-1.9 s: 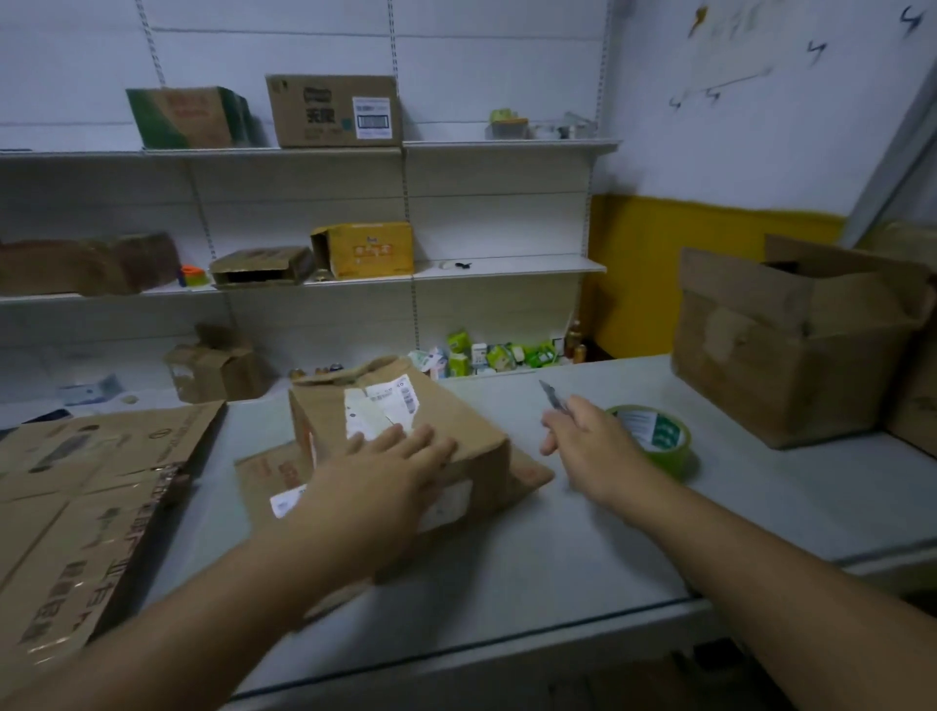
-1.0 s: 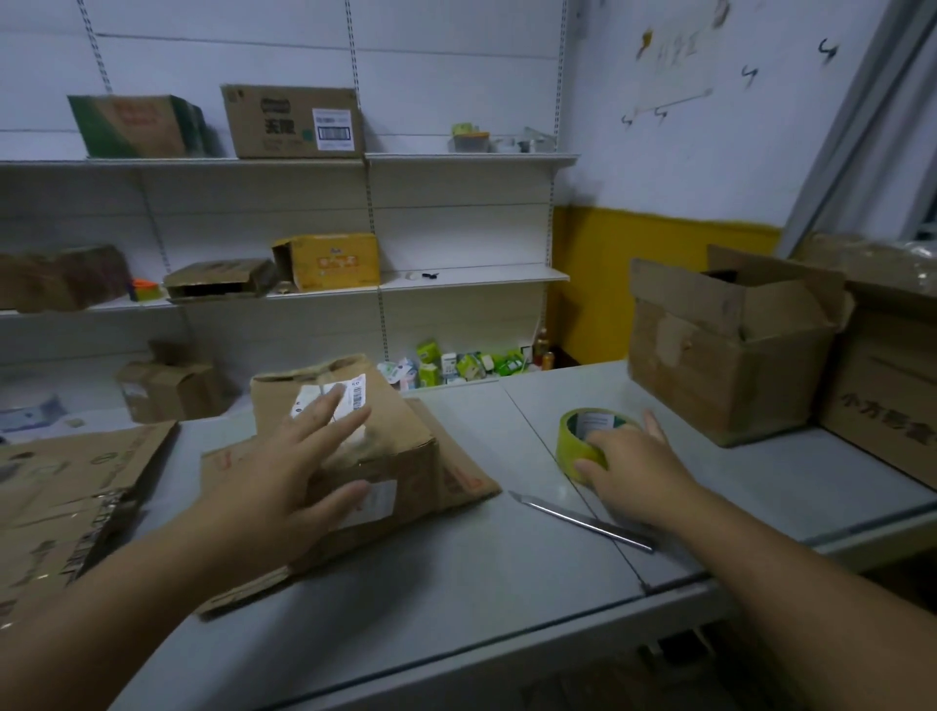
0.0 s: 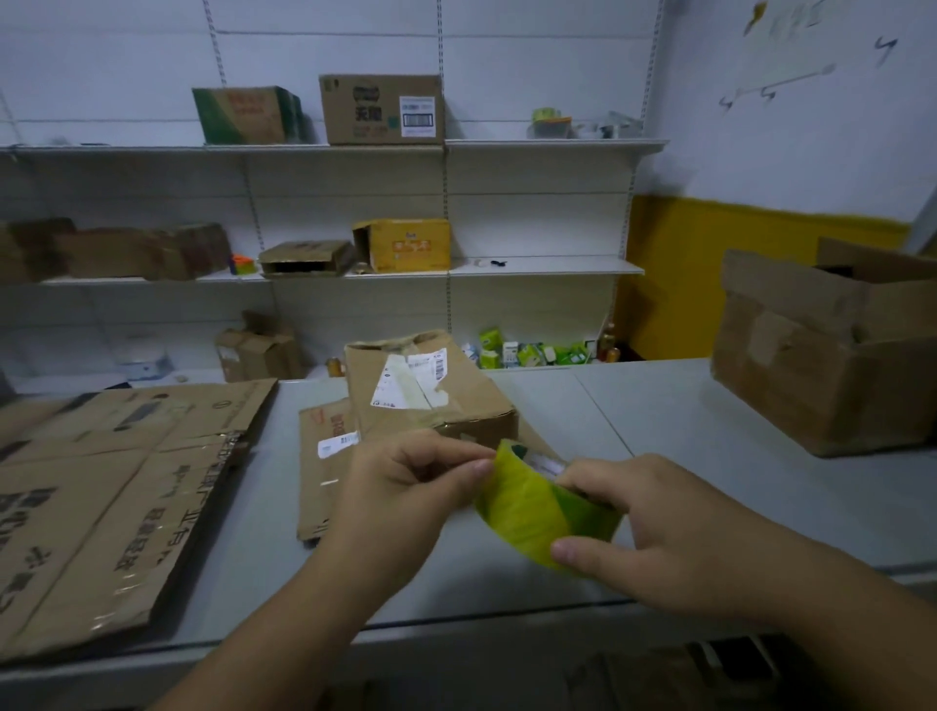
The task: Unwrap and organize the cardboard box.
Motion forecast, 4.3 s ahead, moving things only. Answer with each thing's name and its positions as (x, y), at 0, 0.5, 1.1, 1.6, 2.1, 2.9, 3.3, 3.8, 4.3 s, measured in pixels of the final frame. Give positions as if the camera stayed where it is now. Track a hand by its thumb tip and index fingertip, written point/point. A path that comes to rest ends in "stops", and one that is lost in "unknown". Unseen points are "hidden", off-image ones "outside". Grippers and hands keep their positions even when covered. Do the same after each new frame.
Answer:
small cardboard box with white labels: (417, 406) (417, 406) (417, 406) (417, 406) (417, 406) (425, 400) (399, 413) stops
yellow-green tape roll: (542, 503) (504, 526) (554, 490) (607, 423) (572, 402) (534, 406) (520, 449) (560, 456) (564, 448)
left hand: (494, 469)/(507, 448) (406, 457)/(410, 460) (318, 437)/(330, 438) (326, 425)/(337, 419) (340, 441)/(351, 438) (433, 438)/(435, 419) (389, 475)/(420, 421) (476, 451)/(452, 439) (467, 447)/(454, 437)
right hand: (531, 549)/(541, 528) (526, 568)/(515, 528) (561, 581)/(517, 468) (554, 388)/(547, 388) (516, 405)/(490, 367) (503, 409)/(469, 382) (480, 449)/(444, 410) (520, 457)/(504, 429) (523, 471)/(510, 416)

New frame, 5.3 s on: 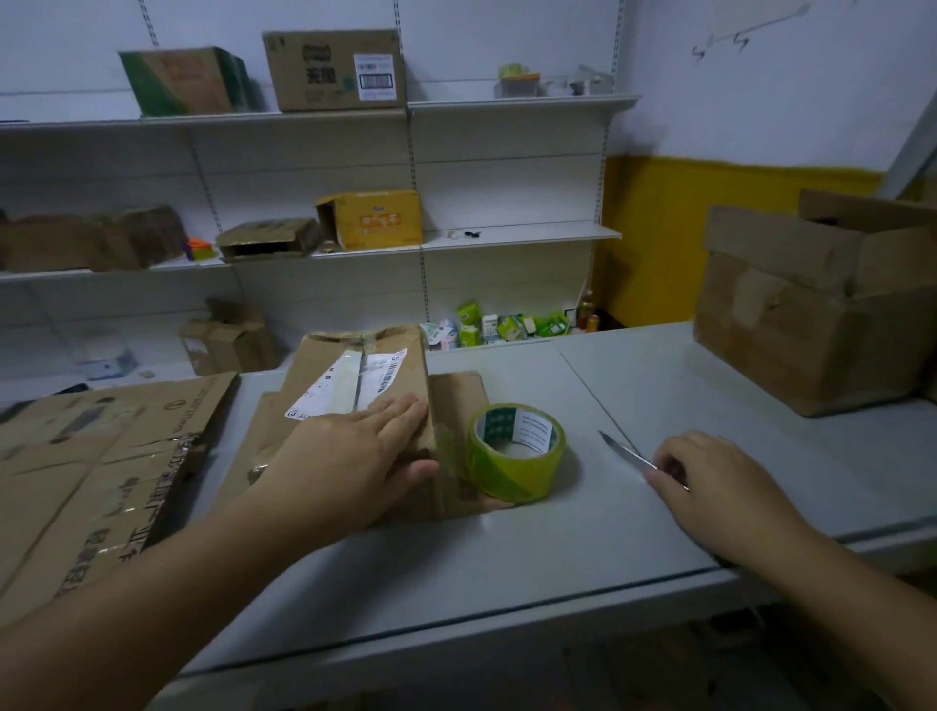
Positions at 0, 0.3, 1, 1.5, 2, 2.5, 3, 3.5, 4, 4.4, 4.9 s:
small cardboard box with white labels: (359, 421) (361, 416) (361, 416) (363, 412) (356, 414) (354, 415) (345, 420) (310, 413) (300, 419) (327, 426) (320, 432)
yellow-green tape roll: (515, 452) (515, 452) (515, 452) (515, 452) (583, 399) (647, 412) stops
slim metal knife: (644, 462) (573, 458) (547, 455) (529, 453) (569, 390) (584, 397) (561, 441) hidden hidden hidden (582, 466)
left hand: (445, 439)/(424, 410) (439, 458)/(443, 372) (439, 419)/(421, 421) (445, 448)/(441, 387) (471, 431)/(464, 392) (464, 434)/(459, 405) (471, 443)/(461, 416) (420, 477)/(426, 432) (387, 445)/(423, 407) (365, 441)/(376, 428) (390, 463)/(405, 427)
right hand: (644, 466)/(656, 473) (572, 449)/(555, 475) (457, 522)/(446, 452) (523, 452)/(510, 432) (556, 396)/(585, 414) (603, 396)/(598, 406) (569, 443)/(570, 433) (414, 396)/(410, 410) (418, 399)/(412, 417) (391, 439)/(388, 437) (415, 546)/(403, 431)

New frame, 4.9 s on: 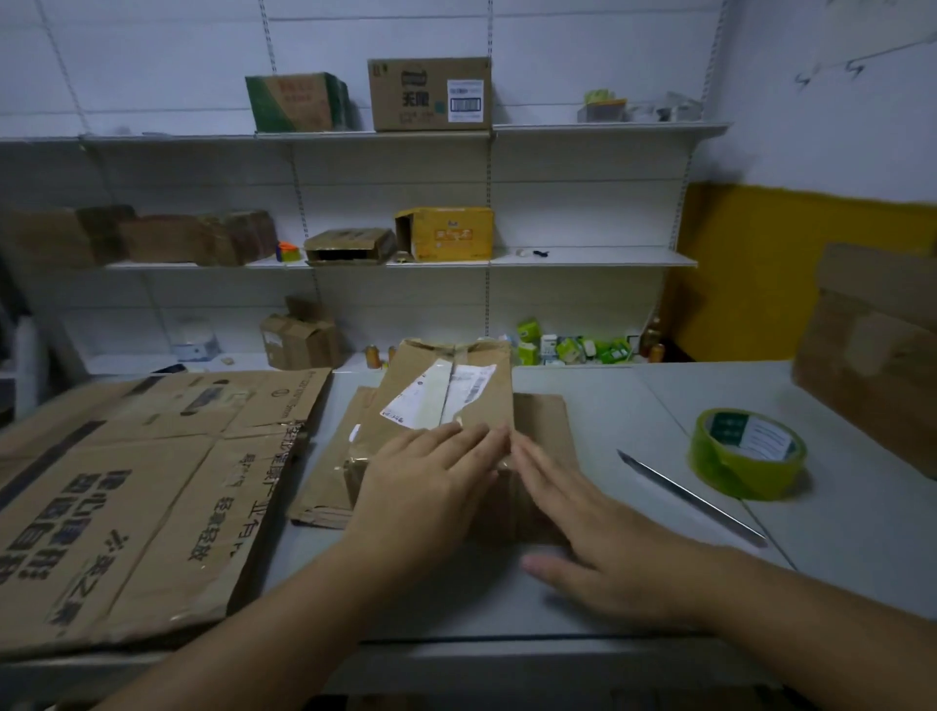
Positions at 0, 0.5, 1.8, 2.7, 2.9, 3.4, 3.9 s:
small cardboard box with white labels: (439, 432) (449, 427) (450, 409) (455, 413) (455, 413) (473, 315) (452, 486)
left hand: (492, 470)/(503, 437) (368, 403)/(385, 403) (481, 422)/(488, 365) (411, 373)/(416, 390) (398, 369)/(414, 387) (363, 359)/(400, 357) (246, 370)/(271, 365)
right hand: (512, 554)/(506, 440) (527, 394)/(495, 383) (490, 399)/(499, 371) (504, 378)/(482, 373) (506, 380)/(490, 370) (536, 419)/(533, 341) (529, 367)/(508, 370)

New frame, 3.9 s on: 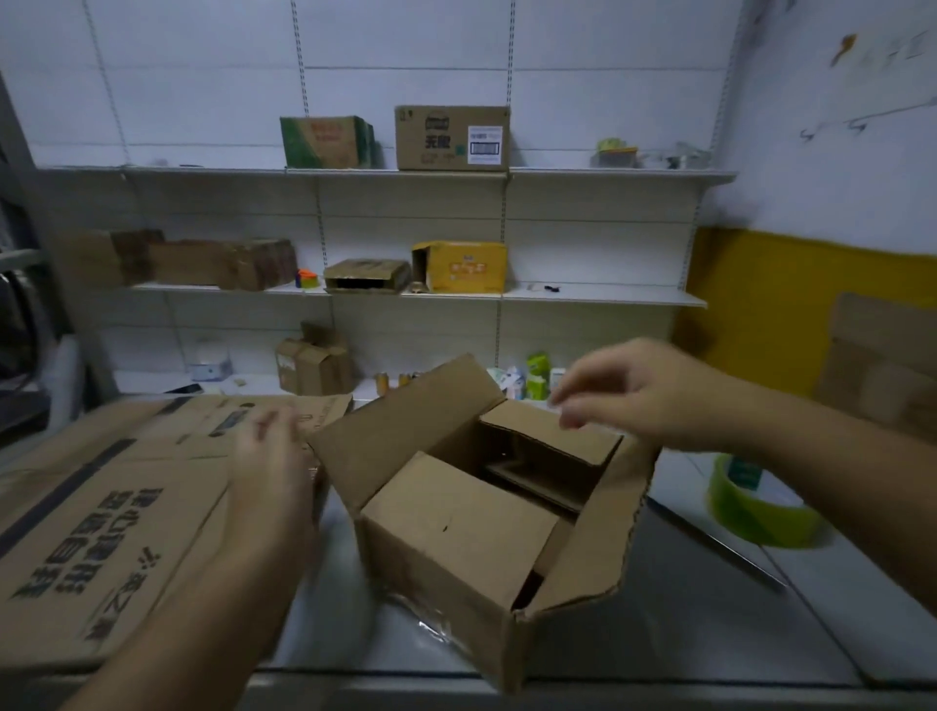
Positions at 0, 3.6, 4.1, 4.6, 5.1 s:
small cardboard box with white labels: (483, 520) outside outside outside hidden
left hand: (289, 400)/(311, 395) outside outside (930, 292)/(922, 293) (400, 454)/(408, 440)
right hand: (559, 407)/(539, 410) outside outside outside (506, 440)/(493, 412)

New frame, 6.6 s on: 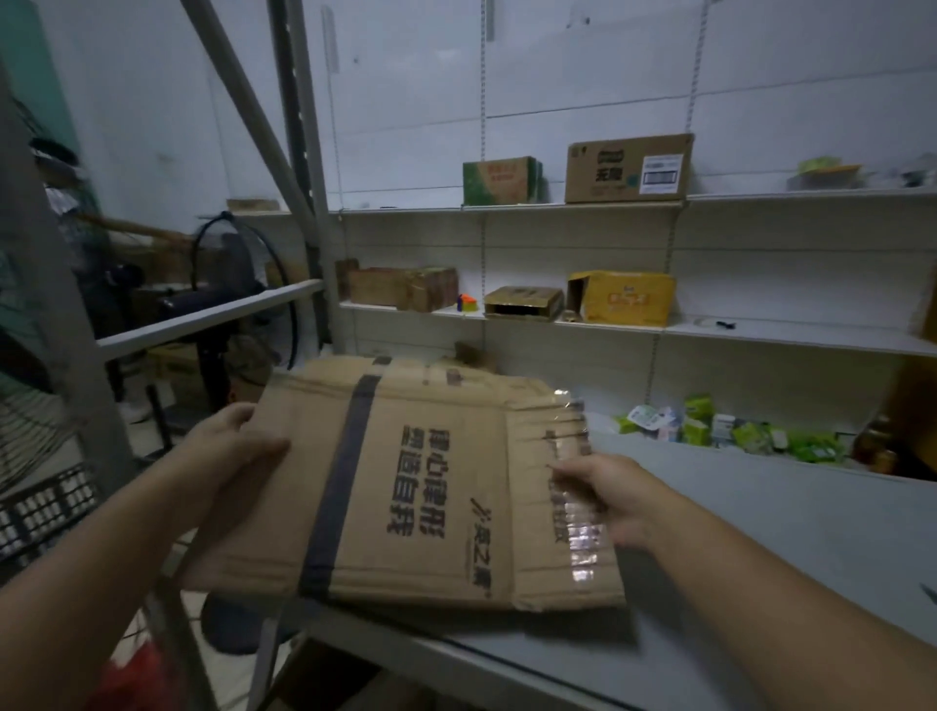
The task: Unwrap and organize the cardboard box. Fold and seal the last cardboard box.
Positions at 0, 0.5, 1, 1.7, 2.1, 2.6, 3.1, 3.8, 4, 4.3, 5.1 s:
large printed cardboard box with black stripe: (410, 484) (557, 412) (625, 483) (829, 528) (752, 494) (768, 491) (740, 476) (844, 470) (799, 478) (783, 486) (652, 505)
left hand: (297, 433)/(285, 413) (410, 466)/(406, 404) (575, 559)/(567, 522) (776, 474)/(755, 416) (730, 697)/(753, 556) (748, 574)/(743, 516) (672, 512)/(627, 456) (723, 301)/(702, 332) (684, 439)/(626, 374) (636, 598)/(653, 518) (475, 605)/(505, 546)
right hand: (546, 473)/(538, 475) (708, 390)/(701, 364) (774, 446)/(846, 391) (929, 462)/(879, 433) outside outside/(909, 488) (823, 543)/(824, 465) (865, 272)/(867, 274) (808, 291)/(808, 306) (810, 291)/(814, 309) (677, 378)/(705, 405)

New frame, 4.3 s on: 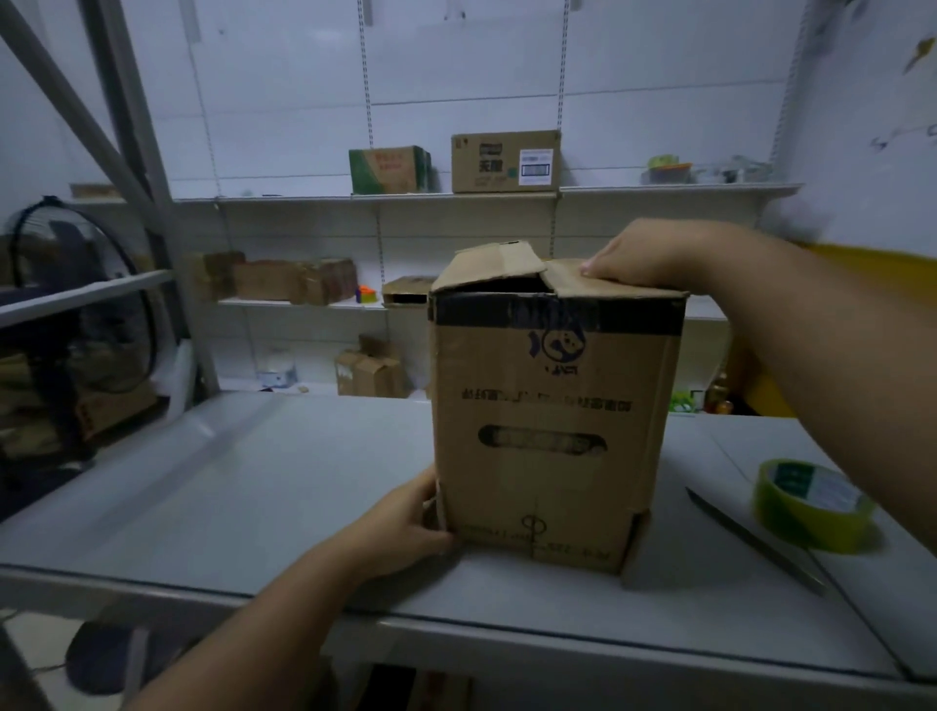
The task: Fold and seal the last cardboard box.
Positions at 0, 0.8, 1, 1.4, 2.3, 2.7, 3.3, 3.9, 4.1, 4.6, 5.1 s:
yellow-green tape roll: (813, 504) (813, 504) (813, 504) (813, 504) (813, 504) (802, 490) (686, 281) (657, 281) (669, 231) (639, 453) (637, 504)
large printed cardboard box with black stripe: (549, 418) (462, 451) (459, 450) (529, 445) (571, 421) (596, 434) (594, 414) stops
left hand: (463, 534)/(477, 464) (319, 566)/(353, 510) (322, 404)/(335, 373) (560, 415)/(577, 355) (577, 398)/(593, 382) (596, 393)/(598, 394) (670, 324)/(659, 239) (628, 252)/(621, 243) (586, 201)/(598, 196) (553, 185)/(553, 198) (558, 164)/(559, 172)
right hand: (576, 262)/(589, 278) (490, 342)/(520, 365) (486, 347)/(494, 357) (546, 348)/(559, 351) (650, 363)/(638, 353) (761, 513)/(793, 508) (656, 352)/(648, 344) (639, 311)/(640, 332) (658, 315)/(651, 292) (573, 554)/(531, 488) (613, 570)/(548, 560)

